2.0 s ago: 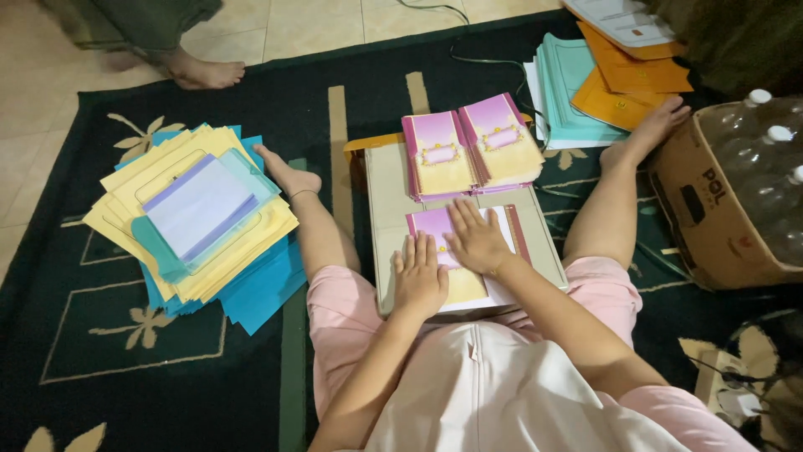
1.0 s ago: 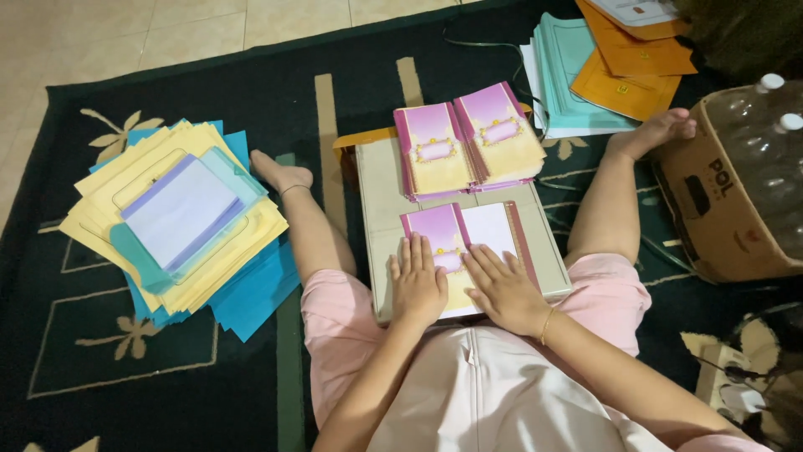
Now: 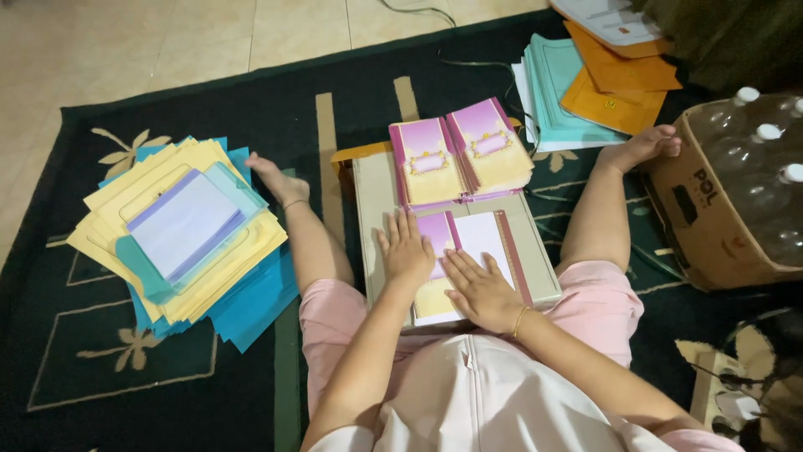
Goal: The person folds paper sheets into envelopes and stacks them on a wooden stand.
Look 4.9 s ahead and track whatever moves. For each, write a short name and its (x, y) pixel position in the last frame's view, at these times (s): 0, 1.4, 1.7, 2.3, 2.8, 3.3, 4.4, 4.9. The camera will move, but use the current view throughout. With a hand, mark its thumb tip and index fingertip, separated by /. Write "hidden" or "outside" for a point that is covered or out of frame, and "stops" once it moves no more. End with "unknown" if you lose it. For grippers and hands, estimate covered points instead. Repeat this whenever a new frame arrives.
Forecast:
pink and yellow envelope sheet: (433, 267) (431, 262) (433, 261) (428, 163) (427, 161) stops
pink and yellow envelope sheet: (483, 239) (483, 239) (483, 239) (483, 239) (483, 239) (455, 257) stops
left hand: (427, 239)/(411, 215) (439, 291)/(426, 258) (430, 296)/(406, 264) (434, 284)/(413, 259) (437, 284)/(415, 257) (433, 279)/(408, 252) stops
right hand: (448, 292)/(444, 260) (451, 290)/(444, 257) (448, 288)/(455, 243) (451, 192)/(444, 169) (446, 177)/(447, 166) (463, 300)/(452, 266) (443, 269)/(442, 238) (452, 245)/(456, 216)

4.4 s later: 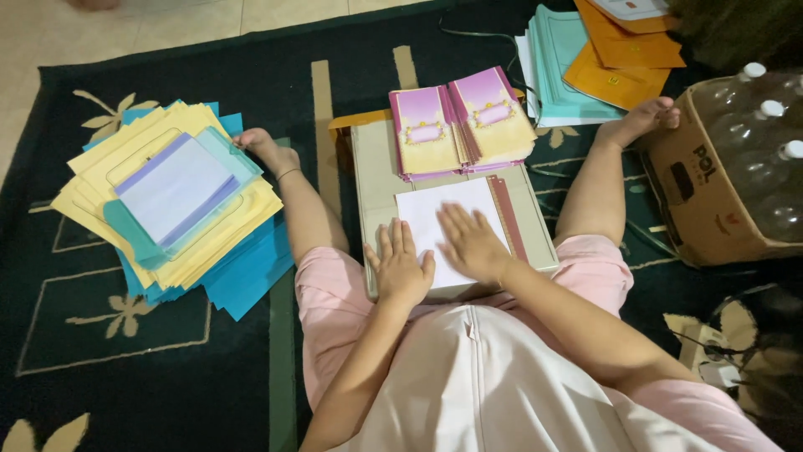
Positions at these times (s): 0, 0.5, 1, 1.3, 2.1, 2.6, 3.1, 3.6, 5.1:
left hand: (429, 252)/(403, 226) (429, 252)/(404, 226) (435, 251)/(413, 222) (454, 225)/(443, 196) (467, 271)/(463, 234) (466, 255)/(464, 221) (467, 250)/(462, 213) (432, 233)/(404, 209) (417, 225)/(395, 203)
right hand: (441, 243)/(441, 212) (451, 220)/(455, 192) (472, 207)/(479, 183) (474, 209)/(481, 185) (474, 208)/(480, 183) (474, 211)/(479, 185) (474, 211)/(478, 185) (476, 209)/(480, 184) (502, 210)/(514, 193)

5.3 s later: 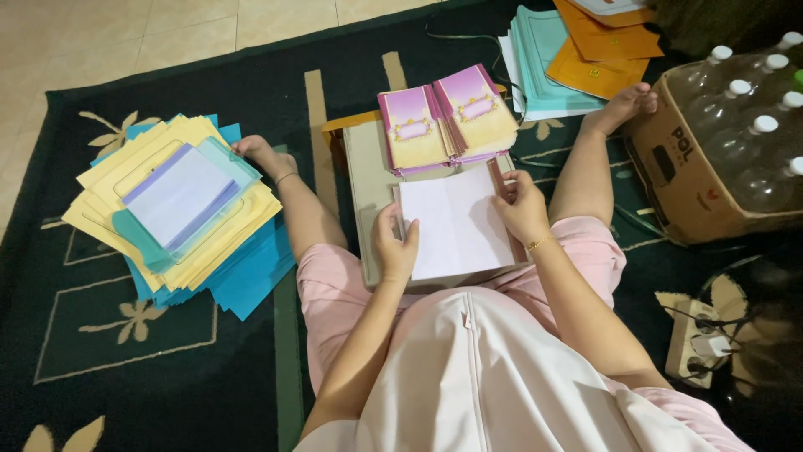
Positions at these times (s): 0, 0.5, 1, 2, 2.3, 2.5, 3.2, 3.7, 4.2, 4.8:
pink and yellow envelope sheet: (458, 223) (428, 229) (418, 233) (421, 230) (421, 229) (422, 230) (422, 229) (424, 233) stops
left hand: (416, 222)/(395, 204) (404, 224)/(394, 201) (419, 234)/(406, 211) (420, 237)/(405, 213) (422, 238)/(407, 213) (420, 237)/(405, 213) (419, 236)/(403, 212) (416, 205)/(400, 183) (421, 225)/(411, 200) (424, 269)/(397, 237)
right hand: (491, 201)/(502, 179) (438, 205)/(428, 189) (421, 227)/(422, 202) (423, 213)/(428, 187) (436, 245)/(437, 217) (421, 206)/(427, 181) (418, 210)/(424, 184) (436, 246)/(438, 219) stops

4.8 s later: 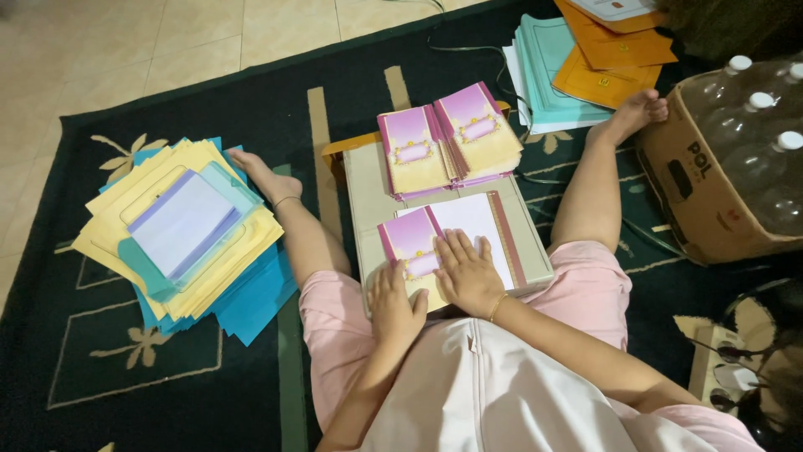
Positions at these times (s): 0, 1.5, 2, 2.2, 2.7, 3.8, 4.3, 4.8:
pink and yellow envelope sheet: (419, 260) (410, 151) stops
pink and yellow envelope sheet: (478, 223) (446, 246) (448, 250) (448, 245) stops
left hand: (426, 293)/(398, 260) (432, 275)/(410, 246) (430, 273)/(409, 246) (429, 273)/(408, 245) (426, 273)/(406, 233) (441, 235)/(430, 208) (455, 252)/(454, 222) (426, 255)/(410, 229)
right hand: (438, 271)/(440, 240) (457, 258)/(459, 227) (443, 228)/(448, 202) (440, 276)/(434, 245) (461, 249)/(493, 213) (467, 239)/(473, 213) (466, 240)/(472, 213) (438, 235)/(441, 206)

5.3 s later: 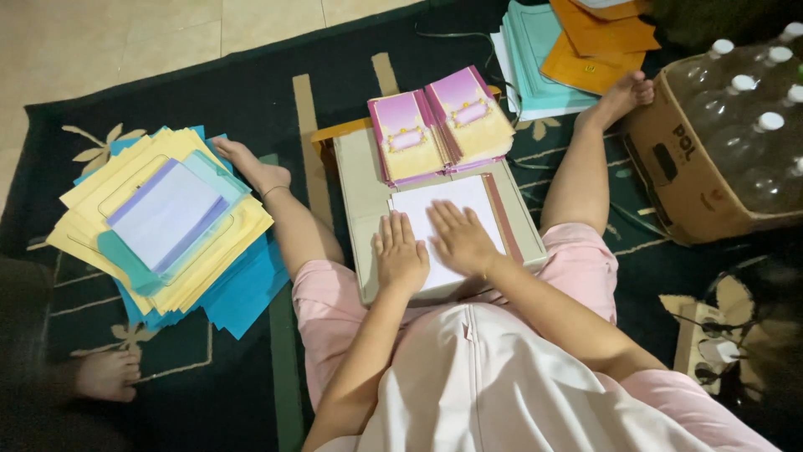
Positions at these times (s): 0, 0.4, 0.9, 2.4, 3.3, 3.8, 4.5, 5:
pink and yellow envelope sheet: (448, 231) (447, 230) (444, 232) (421, 232) (425, 233) stops
stack of unfolded envelope sheets: hidden hidden hidden (432, 227) (476, 213) (483, 214) (492, 208) (492, 208)
left hand: (420, 242)/(403, 217) (449, 242)/(437, 212) (431, 253)/(404, 222) (402, 247)/(398, 221) (406, 244)/(397, 221) (430, 252)/(418, 223) stops
right hand: (434, 237)/(434, 209) (473, 220)/(479, 193) (471, 219)/(489, 183) (403, 271)/(423, 200) (479, 228)/(497, 175) (488, 239)/(493, 207) (446, 256)/(445, 224) (445, 252)/(443, 220)

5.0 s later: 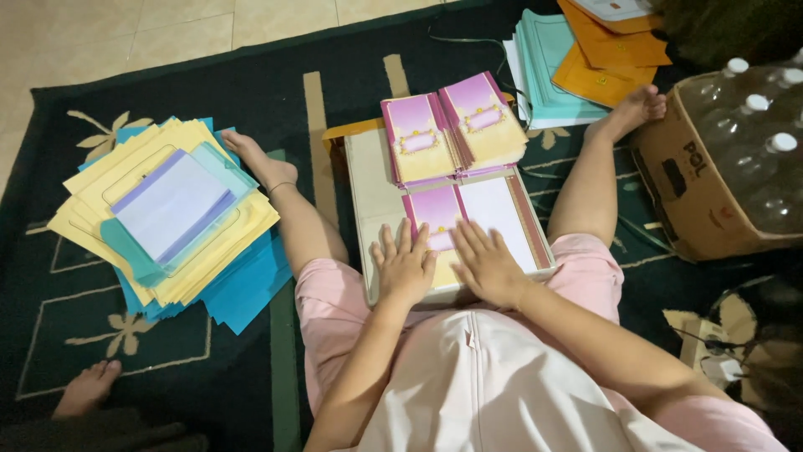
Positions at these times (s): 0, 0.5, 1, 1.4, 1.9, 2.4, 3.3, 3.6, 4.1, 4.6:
pink and yellow envelope sheet: (442, 237) (443, 236) (440, 232) (443, 234) (442, 237) (444, 239) (425, 143) stops
left hand: (434, 253)/(425, 227) (449, 234)/(443, 208) (443, 251)/(435, 220) (450, 258)/(442, 225) (448, 250)/(437, 219) (431, 252)/(411, 224) (447, 263)/(432, 227) (438, 260)/(436, 230) (432, 256)/(431, 227) (441, 257)/(435, 228)
right hand: (454, 258)/(453, 226) (453, 223)/(450, 198) (454, 222)/(450, 196) (455, 224)/(449, 196) (455, 224)/(450, 196) (451, 230)/(459, 206) (444, 149)/(448, 135) (474, 207)/(479, 185) (467, 227)/(473, 201) (488, 224)/(497, 197)

